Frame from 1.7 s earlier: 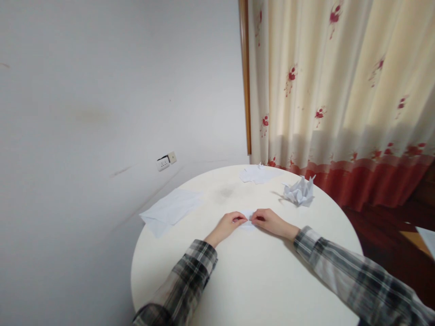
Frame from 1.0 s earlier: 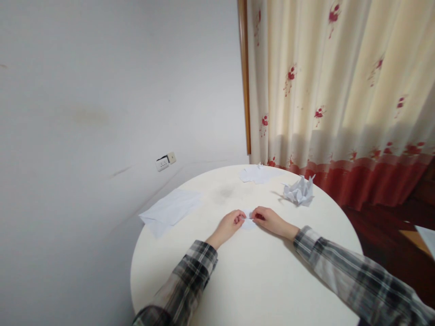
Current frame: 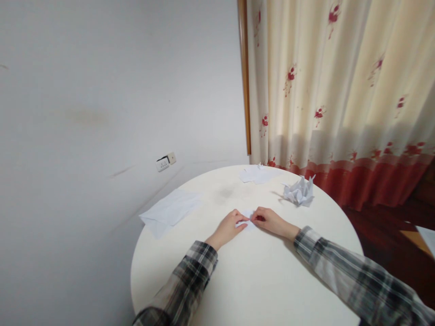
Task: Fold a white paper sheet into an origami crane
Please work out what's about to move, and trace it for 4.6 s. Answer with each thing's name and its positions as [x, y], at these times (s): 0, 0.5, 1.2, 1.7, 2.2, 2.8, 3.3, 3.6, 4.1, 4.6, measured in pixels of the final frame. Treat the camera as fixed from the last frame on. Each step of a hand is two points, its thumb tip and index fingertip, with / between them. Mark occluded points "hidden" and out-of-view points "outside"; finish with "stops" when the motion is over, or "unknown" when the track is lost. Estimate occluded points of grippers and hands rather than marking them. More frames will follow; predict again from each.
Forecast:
left hand: [246, 225]/[249, 221] [245, 225]/[249, 219] [246, 224]/[248, 218] [248, 227]/[249, 221] [246, 221]/[249, 220] [247, 224]/[249, 222] [243, 217]/[245, 216] [241, 220]/[244, 213] [241, 220]/[244, 213] [247, 222]/[247, 224]
right hand: [255, 221]/[252, 223] [255, 221]/[252, 222] [254, 222]/[251, 221] [254, 224]/[251, 221] [254, 220]/[251, 221] [254, 225]/[251, 221] [256, 219]/[251, 218] [259, 218]/[251, 213] [259, 217]/[252, 212] [252, 222]/[253, 225]

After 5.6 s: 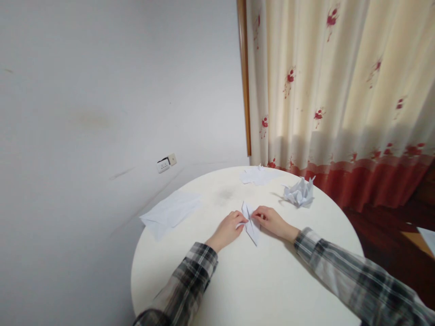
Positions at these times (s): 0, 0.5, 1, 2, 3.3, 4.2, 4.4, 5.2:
white folded origami paper: [249, 224] [248, 227] [247, 227] [250, 226] [252, 234] stops
left hand: [243, 225]/[248, 224] [240, 225]/[248, 223] [236, 225]/[248, 221] [248, 225]/[251, 224] [250, 229]/[249, 230] [247, 238]/[249, 226] [248, 241]/[249, 225] [248, 242]/[249, 218]
right hand: [256, 217]/[252, 220] [260, 222]/[253, 223] [254, 232]/[251, 227] [254, 223]/[254, 226] [254, 224]/[256, 220] [258, 234]/[256, 225] [258, 236]/[256, 225] [258, 238]/[256, 226]

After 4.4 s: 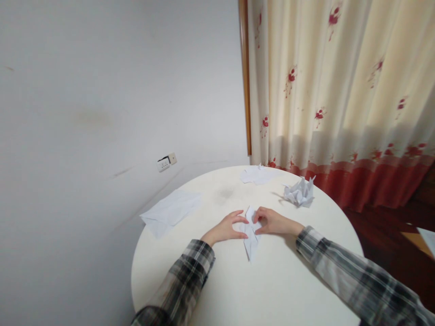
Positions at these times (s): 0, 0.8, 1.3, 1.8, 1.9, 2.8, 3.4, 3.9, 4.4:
white folded origami paper: [251, 233] [249, 231] [248, 230] [249, 230] [249, 230] [247, 224] [249, 227] stops
left hand: [247, 239]/[248, 224] [247, 241]/[248, 217] [247, 230]/[249, 224] [248, 227]/[249, 225] [248, 226]/[249, 225] [251, 231]/[253, 224] [248, 223]/[249, 224] stops
right hand: [257, 235]/[255, 224] [257, 236]/[255, 224] [255, 230]/[252, 224] [255, 230]/[251, 224] [255, 230]/[251, 224] [253, 228]/[254, 229] [253, 224]/[251, 223] stops

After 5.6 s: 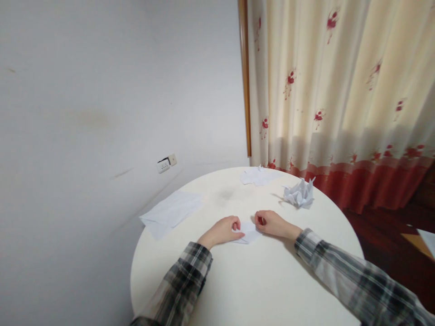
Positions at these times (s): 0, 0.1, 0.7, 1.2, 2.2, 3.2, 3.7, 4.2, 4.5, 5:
white folded origami paper: [248, 231] [248, 231] [247, 230] [247, 227] [248, 219] stops
left hand: [241, 236]/[239, 230] [244, 238]/[242, 230] [242, 240]/[250, 224] [242, 237]/[248, 220] [241, 220]/[243, 216] [244, 228]/[249, 225] [241, 227]/[247, 218] [238, 224]/[246, 220] [245, 228]/[243, 227] [246, 225]/[246, 227]
right hand: [260, 225]/[258, 226] [258, 226]/[256, 227] [255, 225]/[252, 223] [254, 224]/[252, 224] [254, 221]/[252, 221] [257, 218]/[253, 208] [256, 218]/[254, 221] [256, 216]/[252, 214] [254, 222]/[248, 220] [251, 224]/[250, 227]

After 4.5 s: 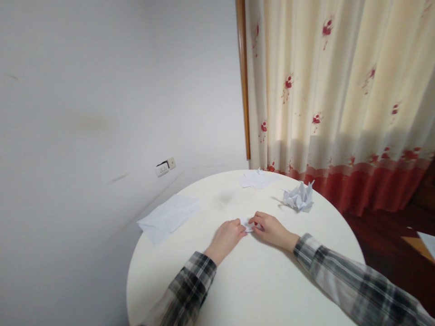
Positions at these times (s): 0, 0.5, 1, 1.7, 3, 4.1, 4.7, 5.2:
white folded origami paper: [247, 225] [247, 225] [248, 227] [249, 227] [244, 235] [245, 230] stops
left hand: [246, 234]/[245, 233] [247, 231]/[247, 233] [245, 231]/[246, 229] [246, 233]/[249, 233] [248, 246]/[247, 230] [243, 234]/[247, 230] stops
right hand: [255, 228]/[250, 226] [252, 231]/[252, 233] [255, 228]/[249, 229] [256, 229]/[251, 230] [251, 241]/[249, 235] [252, 231]/[246, 231] stops

